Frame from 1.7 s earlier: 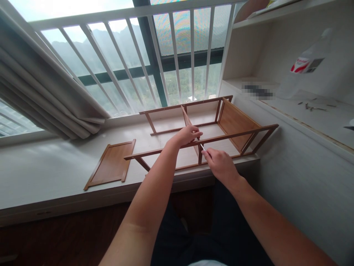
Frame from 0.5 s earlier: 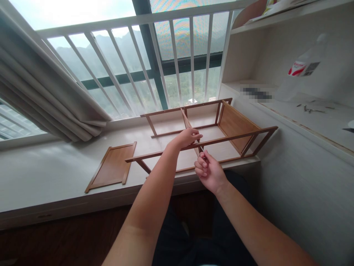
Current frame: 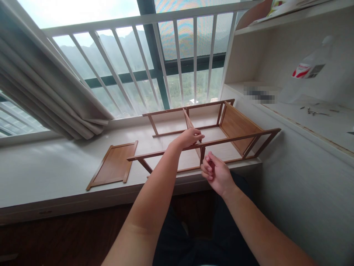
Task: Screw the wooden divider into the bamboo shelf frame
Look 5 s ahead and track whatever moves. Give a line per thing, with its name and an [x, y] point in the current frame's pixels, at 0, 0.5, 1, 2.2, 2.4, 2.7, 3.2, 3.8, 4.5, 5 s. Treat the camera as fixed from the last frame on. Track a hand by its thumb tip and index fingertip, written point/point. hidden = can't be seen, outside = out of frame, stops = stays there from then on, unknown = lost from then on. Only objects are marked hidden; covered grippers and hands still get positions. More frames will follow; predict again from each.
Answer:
right hand: [209, 152]/[209, 161] [204, 155]/[211, 164] [202, 154]/[208, 164] [201, 154]/[206, 164] [202, 151]/[204, 163] [203, 151]/[203, 160] [205, 151]/[206, 158] [202, 152]/[202, 163] [202, 156]/[209, 165] [202, 155]/[209, 165]

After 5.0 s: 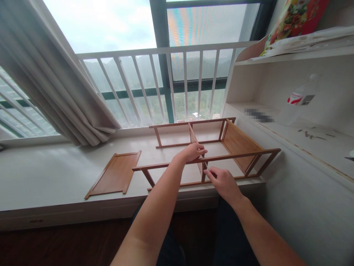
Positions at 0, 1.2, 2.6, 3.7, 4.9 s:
right hand: [206, 170]/[212, 180] [205, 168]/[212, 179] [206, 166]/[205, 175] [200, 172]/[207, 187] [207, 170]/[210, 179]

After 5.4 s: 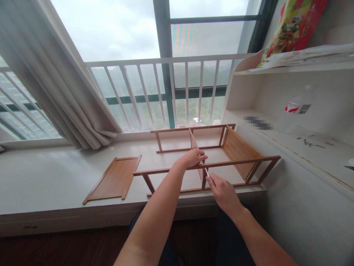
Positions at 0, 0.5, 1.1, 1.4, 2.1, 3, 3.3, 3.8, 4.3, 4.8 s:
right hand: [208, 178]/[211, 187] [208, 177]/[211, 186] [207, 175]/[202, 183] [208, 174]/[205, 176] [203, 178]/[205, 192] [206, 177]/[209, 187] [206, 177]/[208, 186] [206, 176]/[209, 186] [207, 176]/[210, 184] [205, 173]/[212, 185]

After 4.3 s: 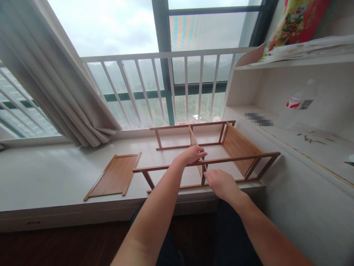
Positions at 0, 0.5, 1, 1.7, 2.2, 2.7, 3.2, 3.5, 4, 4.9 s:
small metal screwdriver: [206, 169] [206, 168] [207, 169] [206, 167] [206, 171] [206, 174] [206, 176] [206, 172] [206, 170] [205, 169]

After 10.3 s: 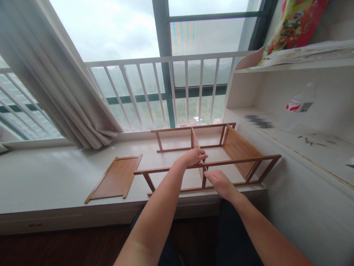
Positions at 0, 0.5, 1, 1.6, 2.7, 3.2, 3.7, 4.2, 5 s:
right hand: [204, 171]/[214, 184] [207, 171]/[210, 185] [210, 171]/[209, 184] [203, 175]/[205, 191] [206, 173]/[210, 184] [206, 172]/[213, 184] [204, 172]/[212, 185] [204, 171]/[211, 183] [208, 172]/[212, 186]

